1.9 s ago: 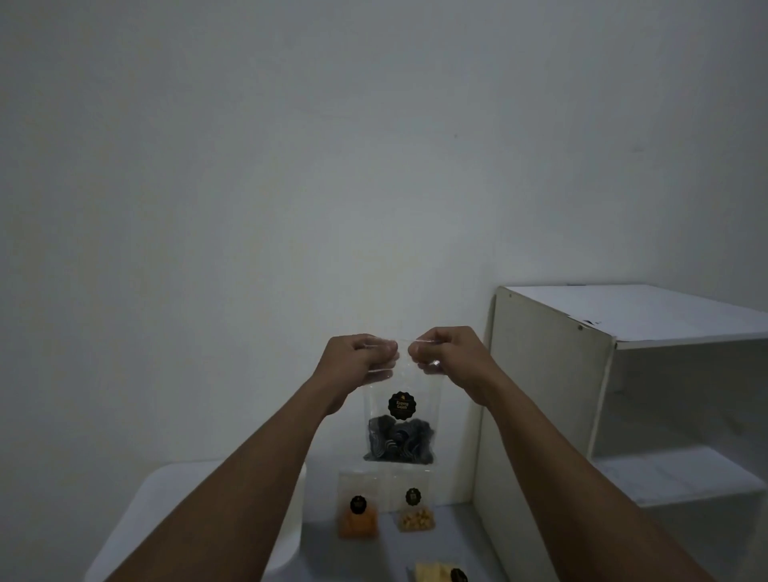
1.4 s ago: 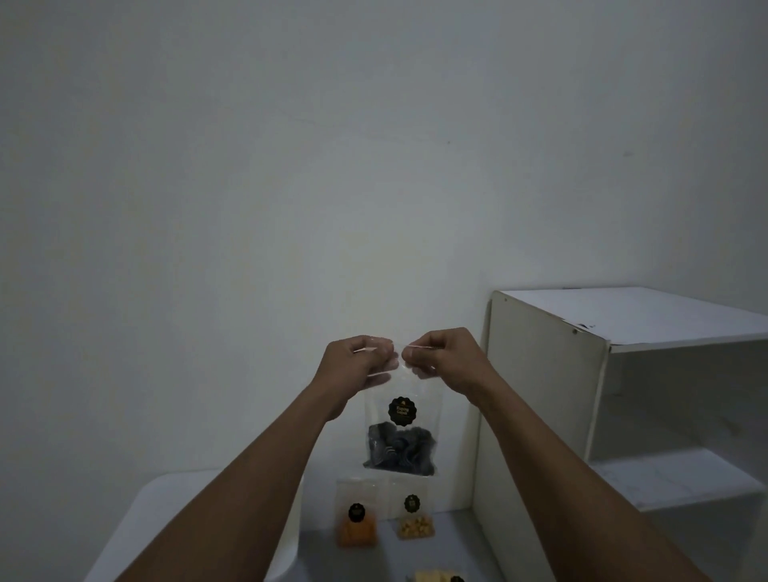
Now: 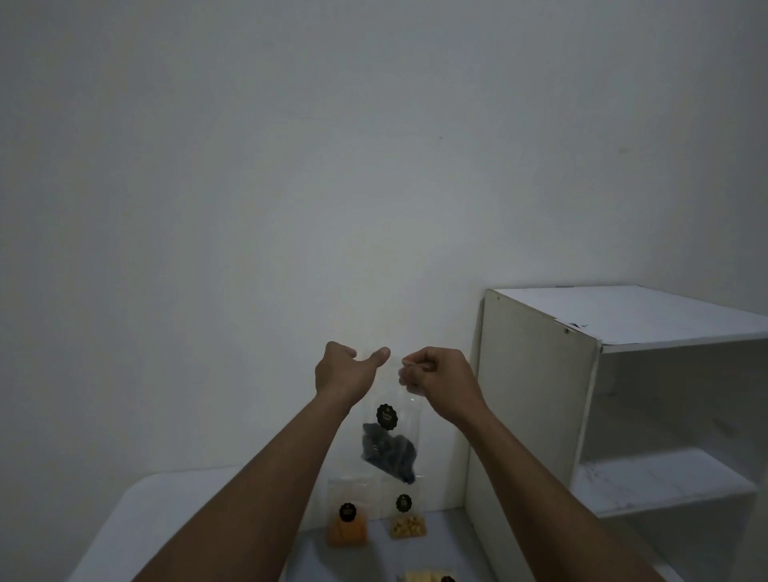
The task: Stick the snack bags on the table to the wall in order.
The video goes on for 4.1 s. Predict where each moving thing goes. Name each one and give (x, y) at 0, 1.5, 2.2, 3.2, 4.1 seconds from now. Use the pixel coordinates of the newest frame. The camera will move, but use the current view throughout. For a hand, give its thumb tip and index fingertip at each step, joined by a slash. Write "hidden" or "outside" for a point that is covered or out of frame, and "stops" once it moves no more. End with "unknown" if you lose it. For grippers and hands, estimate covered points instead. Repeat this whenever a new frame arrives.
clear bag of dark snacks: (389, 426) (381, 493) (356, 532) (350, 527) (350, 527)
clear bag of yellow stick snacks: (434, 577) (434, 577) (434, 577) (436, 577) (420, 546)
left hand: (387, 349)/(359, 358) (335, 452)/(339, 433) (337, 528)/(343, 527) (431, 557)/(419, 553) (408, 554)/(411, 548)
right hand: (407, 370)/(404, 365) (404, 461)/(390, 468) (370, 518)/(372, 510) outside (443, 559)/(457, 537)

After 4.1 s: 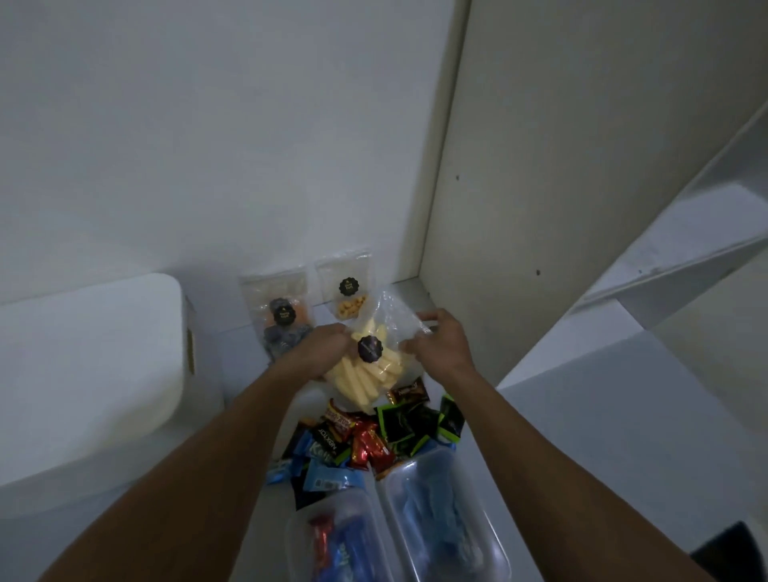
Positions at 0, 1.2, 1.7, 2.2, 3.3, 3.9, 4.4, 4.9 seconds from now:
clear bag of yellow stick snacks: (371, 352) (139, 246) (113, 131) (72, 118) (187, 69) (165, 118) (128, 112) (160, 146)
left hand: (357, 351)/(360, 341) outside outside outside outside outside outside outside
right hand: (400, 348)/(416, 322) outside/(248, 1) outside outside outside outside outside outside

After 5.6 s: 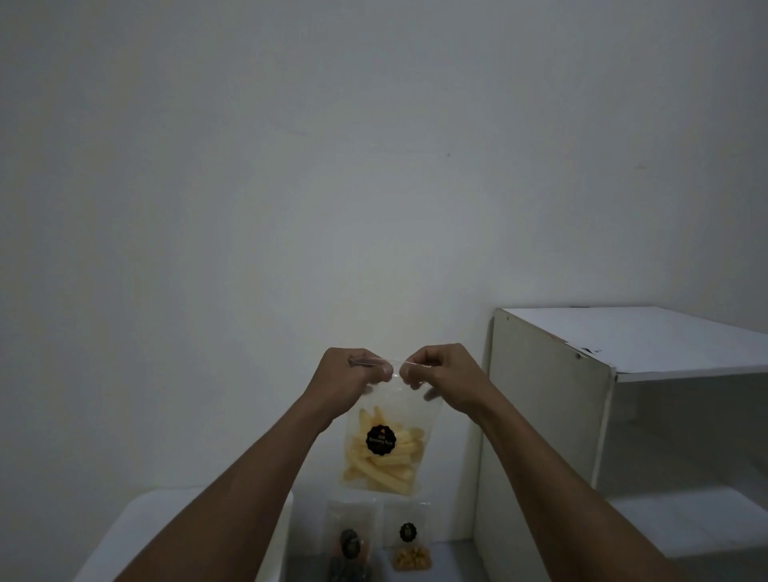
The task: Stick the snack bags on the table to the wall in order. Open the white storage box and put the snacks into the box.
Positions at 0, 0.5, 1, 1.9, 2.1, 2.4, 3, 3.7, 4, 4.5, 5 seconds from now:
clear bag of yellow stick snacks: (385, 433) (389, 439) (388, 446) (363, 453) (381, 454) (380, 471) (393, 524) (419, 577) (414, 573) (414, 549) (417, 544)
left hand: (387, 371)/(390, 372) (386, 364)/(390, 373) (369, 367)/(372, 383) (382, 397)/(386, 398) (380, 403)/(385, 404) (370, 419)/(373, 423) (366, 505)/(358, 488) (400, 555)/(404, 558) (393, 561)/(397, 556) (387, 521)/(378, 510) (256, 490)/(241, 469)
right hand: (405, 371)/(405, 377) (400, 372)/(400, 379) (419, 382)/(413, 390) (398, 403)/(395, 415) (399, 415)/(392, 422) (390, 422)/(385, 434) (419, 508)/(411, 508) (440, 549)/(446, 537) (436, 554)/(437, 533) (436, 528)/(445, 510) (308, 489)/(334, 482)

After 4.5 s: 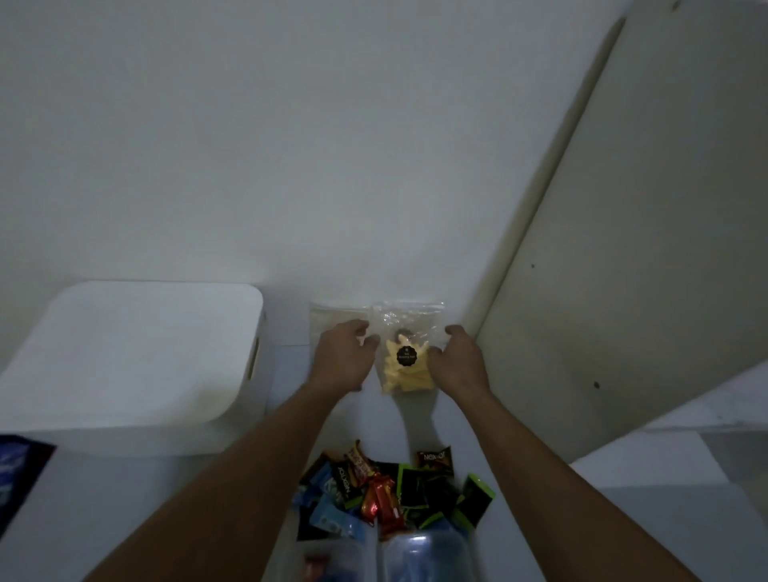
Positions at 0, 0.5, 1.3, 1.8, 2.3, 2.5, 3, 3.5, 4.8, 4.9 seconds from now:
white storage box lid: (138, 352) (138, 352) (159, 351) (147, 344) (98, 330) (61, 358) (23, 552) outside outside outside
left hand: (375, 338)/(366, 323) (178, 306)/(163, 273) (67, 356)/(27, 329) (58, 351)/(24, 325) outside outside outside outside (259, 494)/(241, 442) (294, 453)/(271, 408)
right hand: (435, 349)/(449, 328) (253, 310)/(298, 299) (193, 349)/(263, 330) (184, 337)/(238, 329) (168, 327)/(208, 300) (144, 360)/(175, 336) (125, 564)/(171, 496) outside/(231, 564) (316, 492)/(347, 466) (346, 456)/(376, 432)

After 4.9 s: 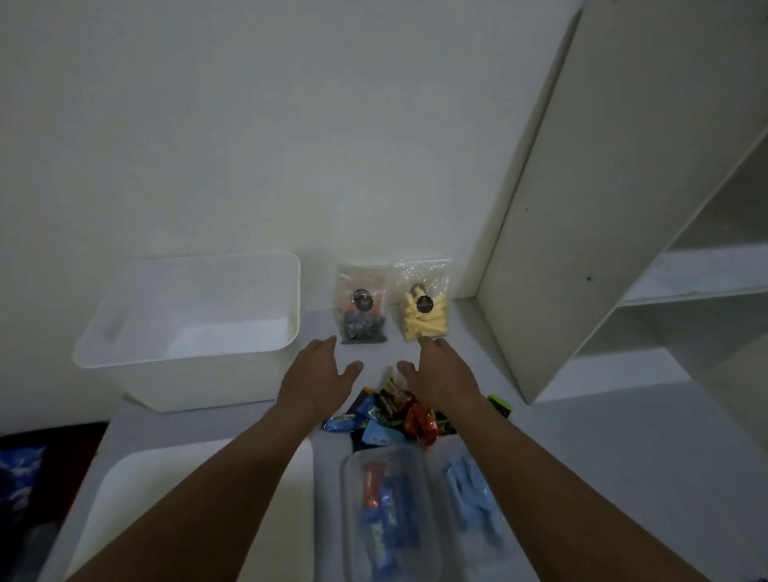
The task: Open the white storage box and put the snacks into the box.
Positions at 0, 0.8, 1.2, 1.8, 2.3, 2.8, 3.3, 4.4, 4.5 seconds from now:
clear bag of dark snacks: (362, 307) (366, 307) (367, 309) (380, 310) (366, 261) (221, 229) (144, 271) (265, 315) (263, 315)
clear bag of yellow stick snacks: (424, 301) (422, 300) (421, 304) (425, 306) (430, 262) (321, 210) (217, 259) (274, 291) (274, 291)
left hand: (360, 358)/(331, 333) (362, 295)/(337, 278) (350, 300)/(353, 293) (375, 282)/(380, 273) (356, 219)/(369, 214) (210, 166)/(225, 167) (128, 220)/(143, 223) (251, 281)/(262, 277) (249, 273)/(260, 273)
right hand: (401, 360)/(419, 345) (429, 286)/(452, 265) (442, 289)/(446, 285) (443, 275)/(431, 259) (446, 219)/(426, 209) (347, 151)/(319, 137) (240, 205)/(228, 208) (295, 273)/(302, 258) (294, 282)/(299, 266)

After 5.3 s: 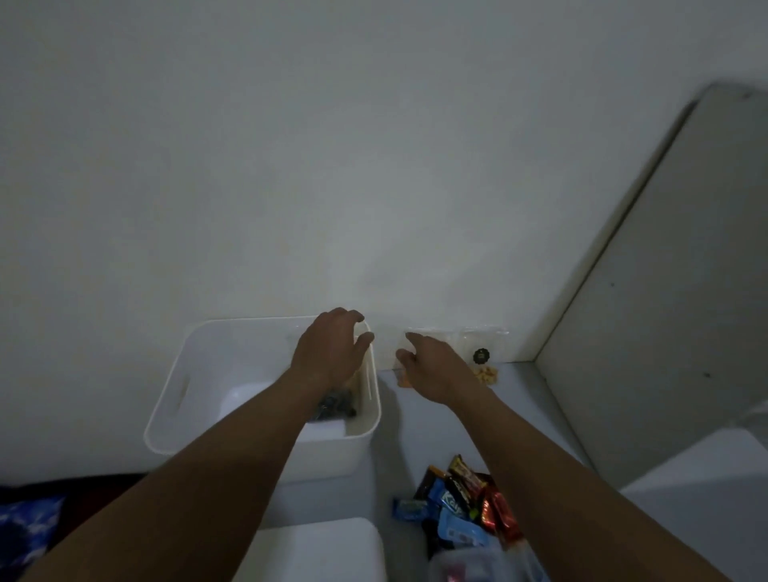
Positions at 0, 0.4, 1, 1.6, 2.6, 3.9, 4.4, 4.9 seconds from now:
clear bag of orange snacks: (406, 374) (406, 374) (424, 360) (440, 365) (335, 344) (312, 421) (327, 417) (333, 419)
clear bag of small golden snacks: (481, 358) (481, 358) (486, 355) (494, 355) (417, 325) (343, 399) (338, 377) (346, 374)
left hand: (369, 330)/(360, 315) (463, 360)/(442, 337) (435, 354)/(399, 343) (438, 346)/(439, 346) (342, 296)/(345, 298) (310, 396)/(314, 390) (329, 390)/(328, 385) (330, 386)/(333, 378)
right hand: (400, 348)/(410, 331) (495, 366)/(497, 343) (506, 344)/(518, 335) (509, 338)/(506, 346) (437, 275)/(421, 254) (330, 371)/(326, 371) (348, 349)/(337, 344) (370, 364)/(368, 330)

